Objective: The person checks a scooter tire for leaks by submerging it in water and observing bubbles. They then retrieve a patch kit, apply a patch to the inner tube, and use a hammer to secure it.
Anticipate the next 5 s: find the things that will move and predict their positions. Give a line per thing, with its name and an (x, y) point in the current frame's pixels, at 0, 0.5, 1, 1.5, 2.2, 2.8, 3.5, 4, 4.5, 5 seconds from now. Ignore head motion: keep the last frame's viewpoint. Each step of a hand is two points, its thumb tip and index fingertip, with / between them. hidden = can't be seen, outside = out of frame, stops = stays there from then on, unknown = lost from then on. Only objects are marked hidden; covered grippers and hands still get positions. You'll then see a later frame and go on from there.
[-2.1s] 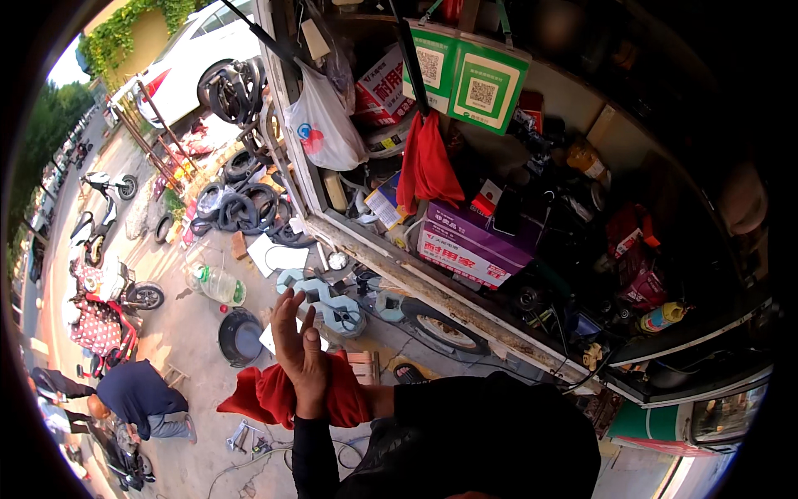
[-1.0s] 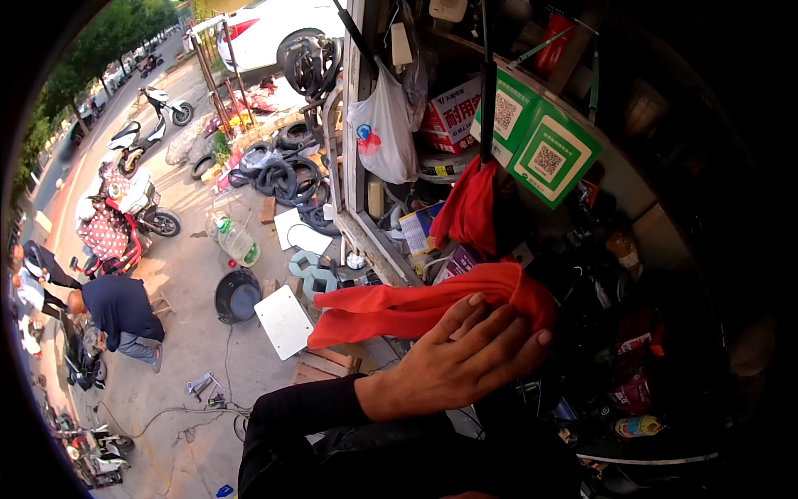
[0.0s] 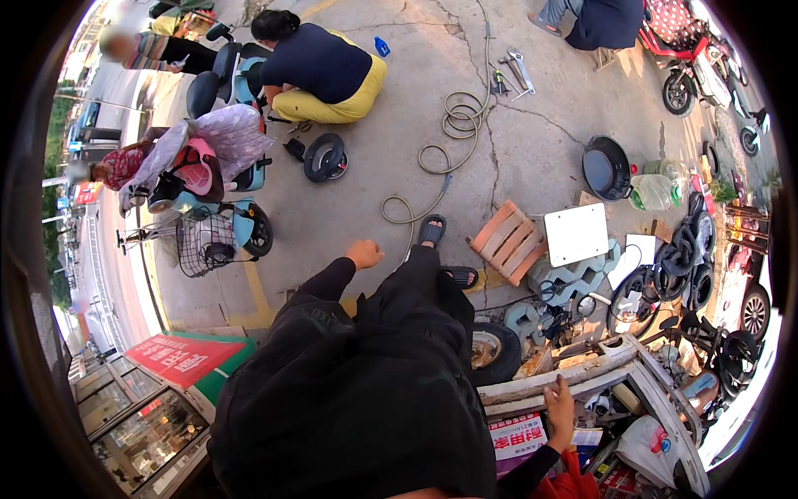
black rubber inner tube: (324, 157) (324, 157) (324, 157) (324, 157) (324, 155) (322, 152) (358, 164) (370, 173) stops
metal bowl of small parts: (333, 163) (333, 163) (333, 163) (333, 163) (335, 164) (333, 163) (410, 182) stops
left hand: (379, 253)/(374, 251) (347, 259)/(346, 257) (320, 291)/(318, 290) (298, 224)/(300, 224) (327, 157)/(327, 160) (315, 136)/(327, 150) (359, 147)/(370, 157) (365, 162)/(379, 170) stops
right hand: (547, 390)/(560, 378) (514, 352)/(520, 333) (490, 238)/(487, 216) (432, 270)/(438, 266) (350, 167)/(358, 167) (343, 166)/(350, 169) (428, 185)/(433, 179) (412, 185)/(413, 182) (412, 180)/(418, 179) (411, 178)/(416, 177)

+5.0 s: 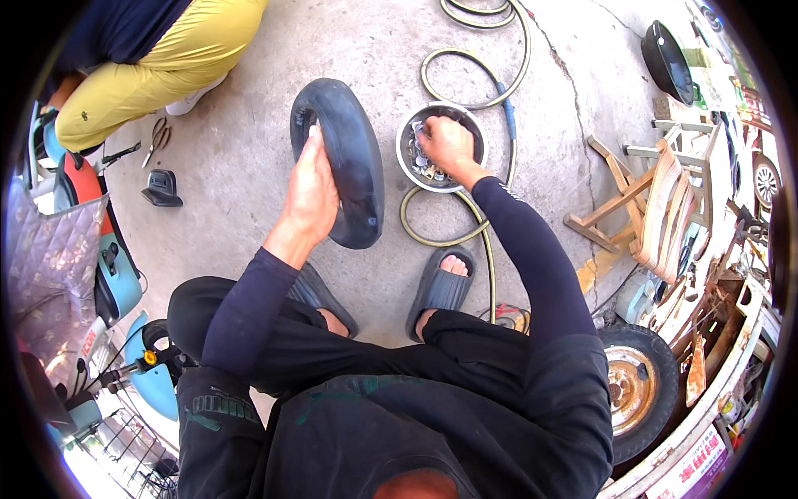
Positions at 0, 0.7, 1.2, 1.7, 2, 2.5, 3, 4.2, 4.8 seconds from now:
black rubber inner tube: (339, 162) (367, 155) (372, 159) (378, 179) stops
strip of tire patches: hidden (436, 138) (484, 118) (432, 94) (344, 75) (304, 102) (371, 142) (323, 129) (458, 139)
left hand: (314, 129)/(352, 128) (381, 115)/(400, 124) (403, 124)/(410, 138) (420, 128)/(413, 78) (348, 96)/(328, 78) (318, 106)/(275, 68) (381, 142)/(379, 125) (313, 101)/(340, 98) (345, 140)/(355, 132)
right hand: (421, 136)/(432, 131) (446, 130)/(447, 120) (498, 118)/(491, 119) (452, 63)/(441, 68) (354, 147)/(356, 125) (361, 120)/(352, 125) (403, 141)/(405, 128) (347, 184)/(348, 167) (477, 145)/(481, 143)

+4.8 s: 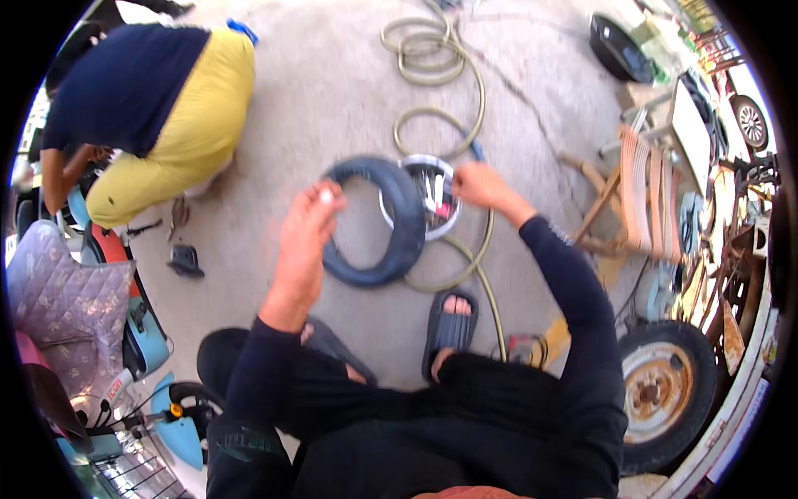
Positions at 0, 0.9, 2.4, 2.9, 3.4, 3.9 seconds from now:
orange and black tire patch: (327, 196) (409, 122) (257, 130) (256, 130) (261, 133) (265, 141)
left hand: (327, 198)/(337, 192) (351, 161)/(355, 162) (251, 127)/(251, 134) (244, 129)/(243, 133) (258, 139)/(255, 130) (255, 136)/(260, 131)
right hand: (456, 190)/(460, 187) (406, 118)/(404, 122) (268, 122)/(274, 122) (267, 127)/(274, 123) (268, 129)/(276, 121) (275, 130)/(278, 126)

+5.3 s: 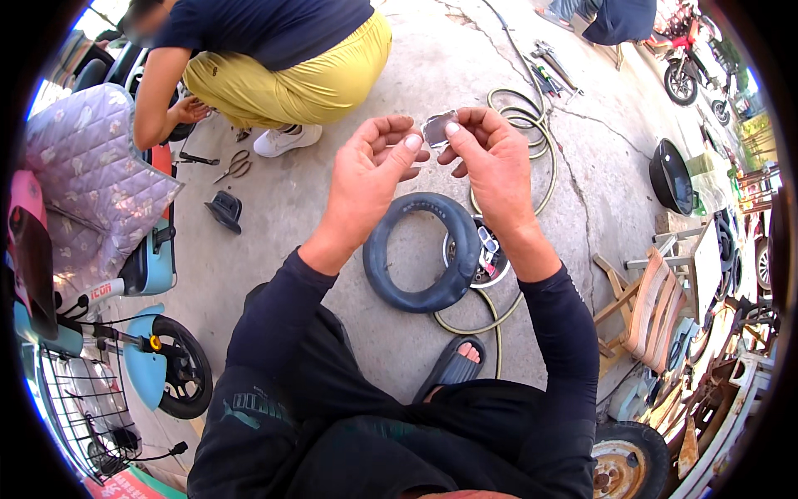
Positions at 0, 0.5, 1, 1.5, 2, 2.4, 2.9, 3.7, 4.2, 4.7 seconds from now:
orange and black tire patch: (438, 130) (437, 134) (436, 138) (427, 130) (435, 144) (449, 128) (445, 123) (434, 132) (415, 134) (420, 142)
left hand: (416, 140)/(415, 130) (418, 135)/(422, 137) (421, 138)/(431, 144) (424, 139)/(422, 141) (429, 140)/(436, 146) (416, 131)/(426, 138) (433, 139)/(434, 130) (422, 138)/(426, 140) (407, 139)/(407, 144) (408, 132)/(415, 139)
right hand: (454, 126)/(450, 123) (452, 126)/(442, 122) (449, 131)/(443, 121) (435, 147)/(431, 143) (445, 144)/(439, 153) (462, 132)/(451, 137) (452, 131)/(451, 132) (436, 145)/(439, 148) (419, 143)/(426, 151) (433, 136)/(425, 146)

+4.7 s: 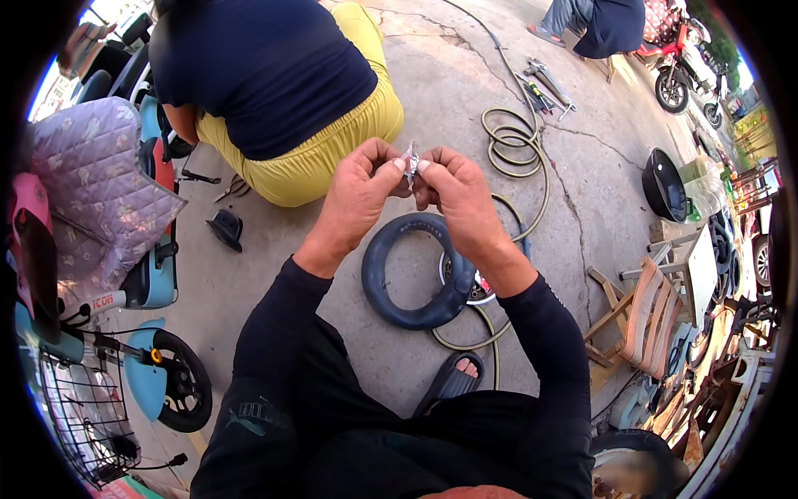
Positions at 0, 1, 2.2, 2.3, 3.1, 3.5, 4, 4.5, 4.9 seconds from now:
orange and black tire patch: (411, 166) (412, 166) (420, 173) (423, 174) (488, 230) (499, 239) (510, 279) (505, 277) (489, 300)
silver foil patch backing: hidden hidden (434, 174) (438, 175) (523, 231) hidden hidden hidden hidden
left hand: (400, 157)/(407, 163) (398, 160)/(403, 166) (410, 172)/(419, 178) (410, 171)/(420, 177) (456, 201)/(471, 209) (487, 230)/(489, 239) (504, 273)/(497, 278) (502, 261)/(494, 274) (486, 294)/(480, 293)
right hand: (423, 160)/(416, 170) (419, 163)/(413, 181) (426, 183)/(417, 189) (429, 182)/(419, 188) (548, 224)/(526, 224) (589, 288)/(595, 280) (531, 270)/(517, 271) (523, 274)/(511, 278) (504, 294)/(493, 291)

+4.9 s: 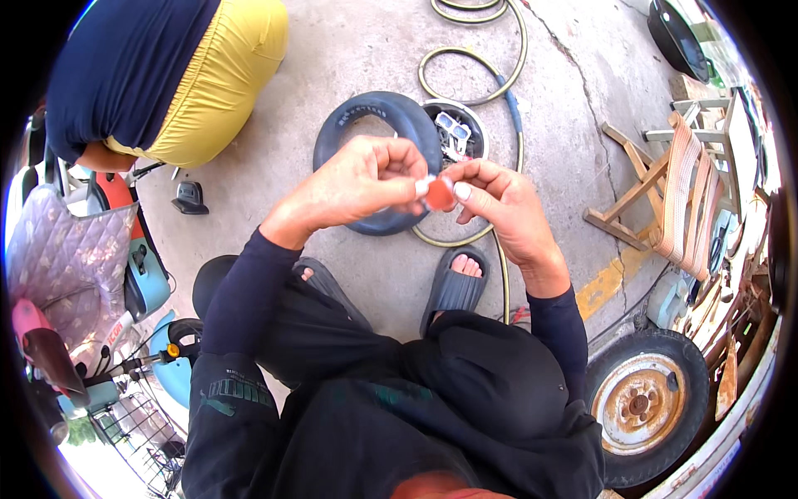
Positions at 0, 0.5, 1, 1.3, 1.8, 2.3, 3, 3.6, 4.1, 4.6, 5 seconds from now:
black rubber inner tube: (378, 161) (378, 161) (376, 162) (374, 187) (383, 220) (375, 256) (383, 254) (383, 256) (384, 255) (385, 255) (387, 248)
orange and black tire patch: (438, 193) (432, 262) (467, 219) (457, 180) (443, 194) (430, 237) (440, 247) (439, 248) (434, 251) stops
left hand: (426, 187)/(420, 186) (424, 256)/(421, 253) (418, 190)/(402, 166) (396, 216)/(408, 190) (420, 264)/(438, 233) (405, 299)/(421, 266) (417, 294)/(432, 269) (419, 294)/(433, 272) (420, 292)/(434, 271) (419, 291)/(435, 267) (432, 257)/(435, 265)
right hand: (458, 179)/(446, 175) (440, 251)/(440, 257) (480, 213)/(475, 218) (470, 182)/(466, 181) (453, 198)/(454, 191) (440, 239)/(442, 233) (450, 252)/(451, 243) (449, 253)/(450, 245) (447, 259)/(447, 250) (443, 267)/(441, 260) (443, 271)/(443, 258)

